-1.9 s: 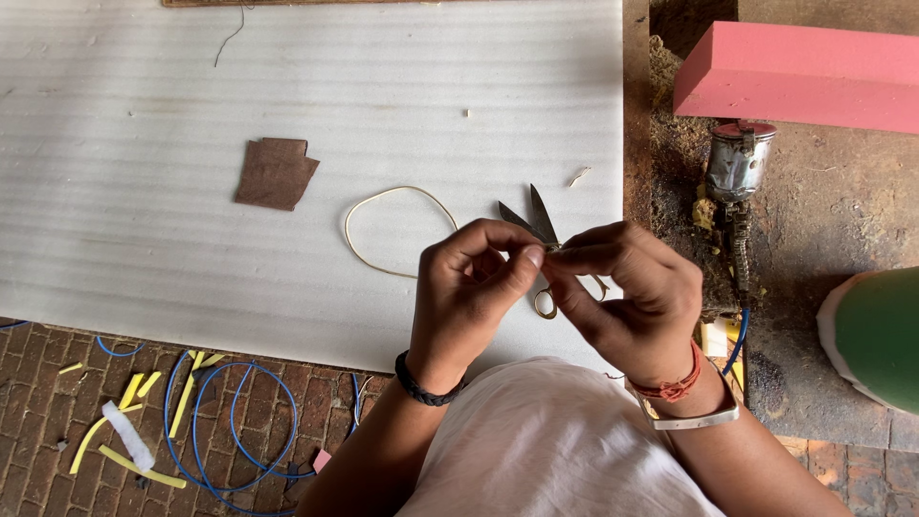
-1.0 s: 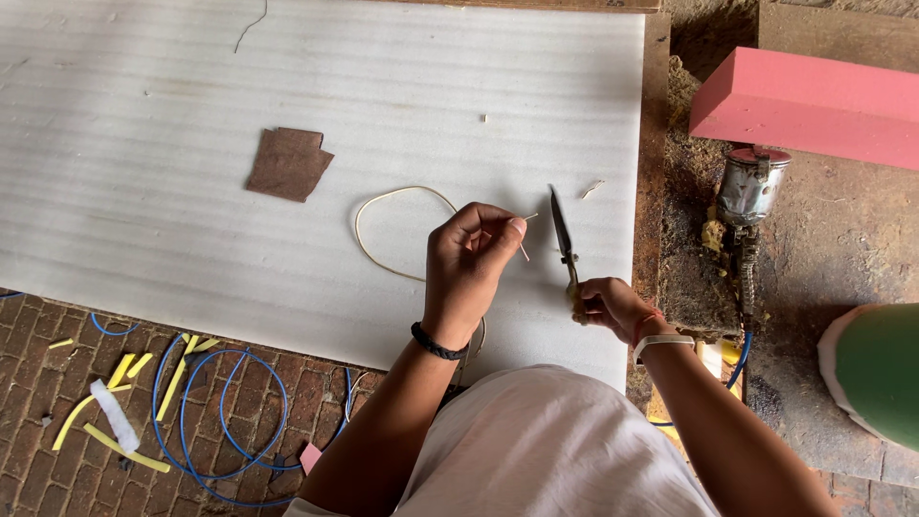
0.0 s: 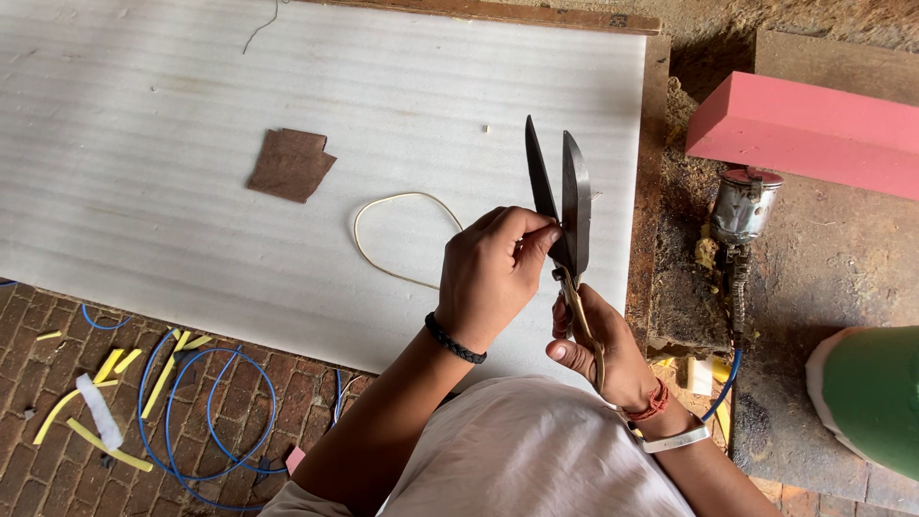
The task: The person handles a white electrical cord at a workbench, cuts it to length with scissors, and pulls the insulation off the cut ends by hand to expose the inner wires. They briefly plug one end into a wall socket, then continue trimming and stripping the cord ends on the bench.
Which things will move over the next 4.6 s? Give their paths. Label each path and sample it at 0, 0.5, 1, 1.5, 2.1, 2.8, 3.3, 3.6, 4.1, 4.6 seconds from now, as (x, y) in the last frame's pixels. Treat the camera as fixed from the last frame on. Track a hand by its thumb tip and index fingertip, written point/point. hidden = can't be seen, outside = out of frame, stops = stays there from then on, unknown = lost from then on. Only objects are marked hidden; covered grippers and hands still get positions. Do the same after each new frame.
large brass-handled scissors: (566, 276) (569, 282) (566, 282) (577, 270) (574, 277) (544, 269) (551, 267) (550, 270) (558, 270) (562, 273)
left hand: (554, 227)/(543, 227) (588, 261)/(543, 238) (589, 261)/(530, 256) (544, 231)/(531, 237) (516, 206)/(510, 178) (525, 209)/(522, 205) (543, 226)/(533, 217) (552, 231)/(531, 220) (583, 256)/(530, 228) (582, 255)/(523, 248)
right hand: (546, 355)/(556, 320) (563, 348)/(561, 330) (564, 343)/(560, 329) (570, 333)/(568, 322) (551, 343)/(559, 323) (526, 341)/(535, 317) (548, 336)/(543, 319) (546, 337)/(544, 322) (558, 329)/(549, 321) (563, 321)/(554, 316)

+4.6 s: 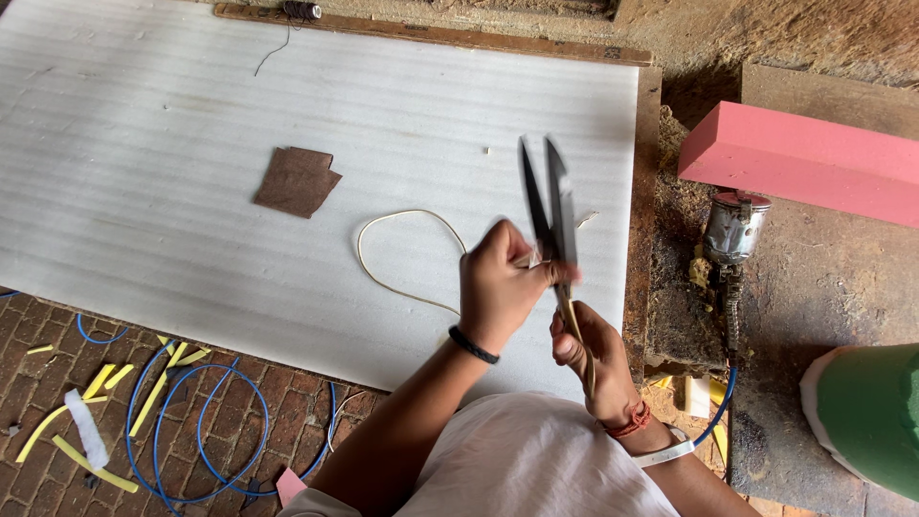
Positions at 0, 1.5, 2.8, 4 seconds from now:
left hand: (581, 270)/(524, 263) (529, 256)/(519, 219) (546, 274)/(547, 274) (546, 278)/(548, 262)
right hand: (563, 334)/(554, 330) (546, 273)/(530, 266) (571, 276)/(570, 281) (586, 269)/(583, 274)

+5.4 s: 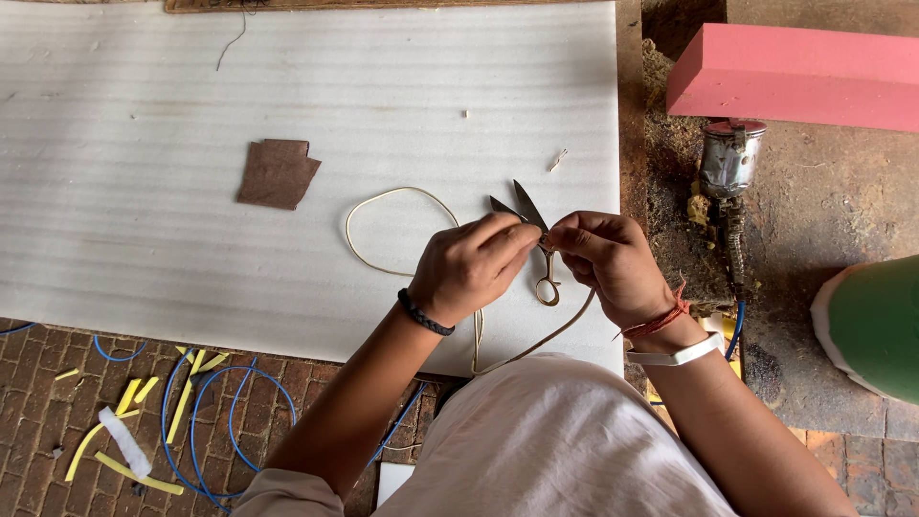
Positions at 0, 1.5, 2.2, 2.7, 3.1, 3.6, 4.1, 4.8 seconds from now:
white electrical cord: (346, 227) (346, 227) (346, 229) (344, 228) (346, 227) (347, 218) (347, 225) (530, 11)
left hand: (529, 243)/(530, 231) (542, 245)/(537, 238) (510, 204)/(522, 207) (527, 212)/(536, 227) (534, 212)/(537, 227) (543, 212)/(554, 204) (534, 206)/(548, 207) outside
right hand: (560, 234)/(552, 242) (559, 237)/(558, 250) (578, 225)/(568, 230) (560, 244)/(551, 253) (567, 245)/(563, 244) (589, 223)/(588, 221) (588, 225)/(578, 236) (513, 85)/(499, 81)

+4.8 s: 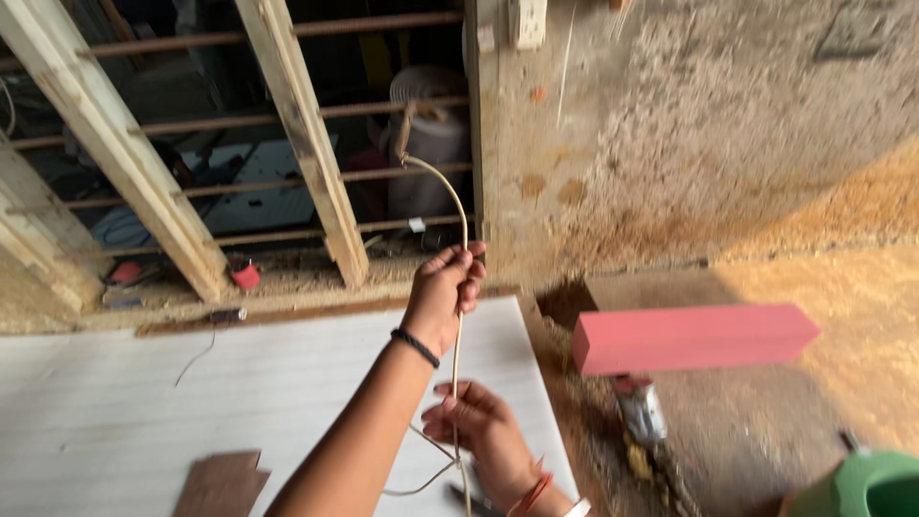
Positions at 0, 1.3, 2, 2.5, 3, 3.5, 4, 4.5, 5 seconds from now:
white electrical cord: (458, 337) (588, 68) (542, 95) (498, 66) (498, 99) (494, 116) (502, 119) stops
left hand: (465, 257)/(478, 254) outside outside (484, 103)/(484, 98) (518, 113)/(519, 120) (466, 184)/(469, 189) (484, 170)/(488, 174) (492, 174)/(495, 180) (500, 177)/(502, 180)
right hand: (455, 393)/(443, 388) outside outside (552, 94)/(523, 90) (550, 80)/(547, 83) (540, 88)/(529, 93) (542, 81)/(530, 90) (524, 82)/(519, 93) (522, 79)/(516, 88)

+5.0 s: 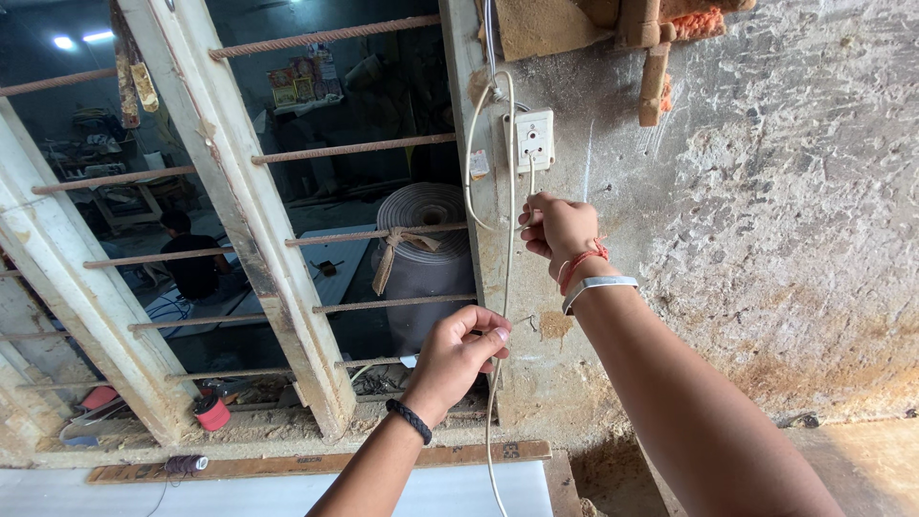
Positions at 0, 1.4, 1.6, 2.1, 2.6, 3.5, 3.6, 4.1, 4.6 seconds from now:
white electrical cord: (511, 244) (527, 243) (520, 242) (534, 246) (533, 247) (516, 365) (496, 374) outside outside
left hand: (504, 329)/(507, 331) (502, 338)/(506, 342) (500, 341)/(504, 345) (498, 345)/(502, 349) (496, 353)/(500, 354) outside outside/(536, 516) outside outside
right hand: (535, 199)/(528, 211) (548, 168)/(538, 179) (541, 169)/(531, 184) (537, 151)/(529, 182) (536, 174)/(525, 184) (584, 492)/(588, 491) (563, 512)/(572, 502) outside outside

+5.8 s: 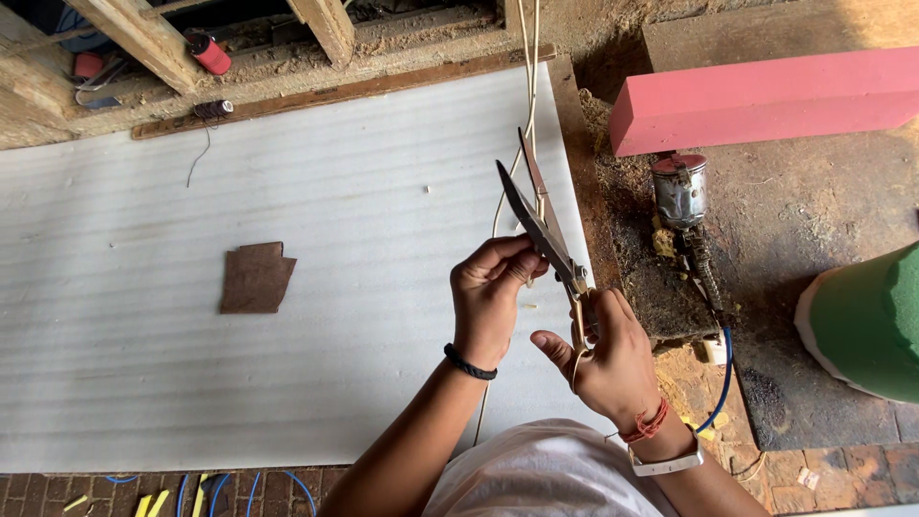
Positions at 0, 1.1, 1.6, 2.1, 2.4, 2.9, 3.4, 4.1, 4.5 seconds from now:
large brass-handled scissors: (573, 279) (587, 229) (578, 220) (628, 265) (616, 281) (612, 204) (608, 241) (692, 249) (680, 239)
white electrical cord: (514, 165) (510, 161) (500, 165) (488, 152) (488, 152) (491, 150) (477, 182) (476, 184) (510, 174)
left hand: (533, 255)/(535, 240) (516, 262)/(517, 268) (534, 272)/(531, 268) (531, 268)/(525, 247) (551, 182)/(534, 156) (564, 210)/(572, 215) (533, 264)/(537, 274) (571, 308)/(577, 316) (583, 315)/(585, 286)
right hand: (531, 340)/(583, 322) (540, 293)/(561, 276) (535, 280)/(551, 271) (592, 305)/(603, 316) (587, 314)/(597, 330) (576, 255)/(591, 241) (563, 301)/(579, 292) (611, 313)/(636, 305) (611, 315)/(632, 304)

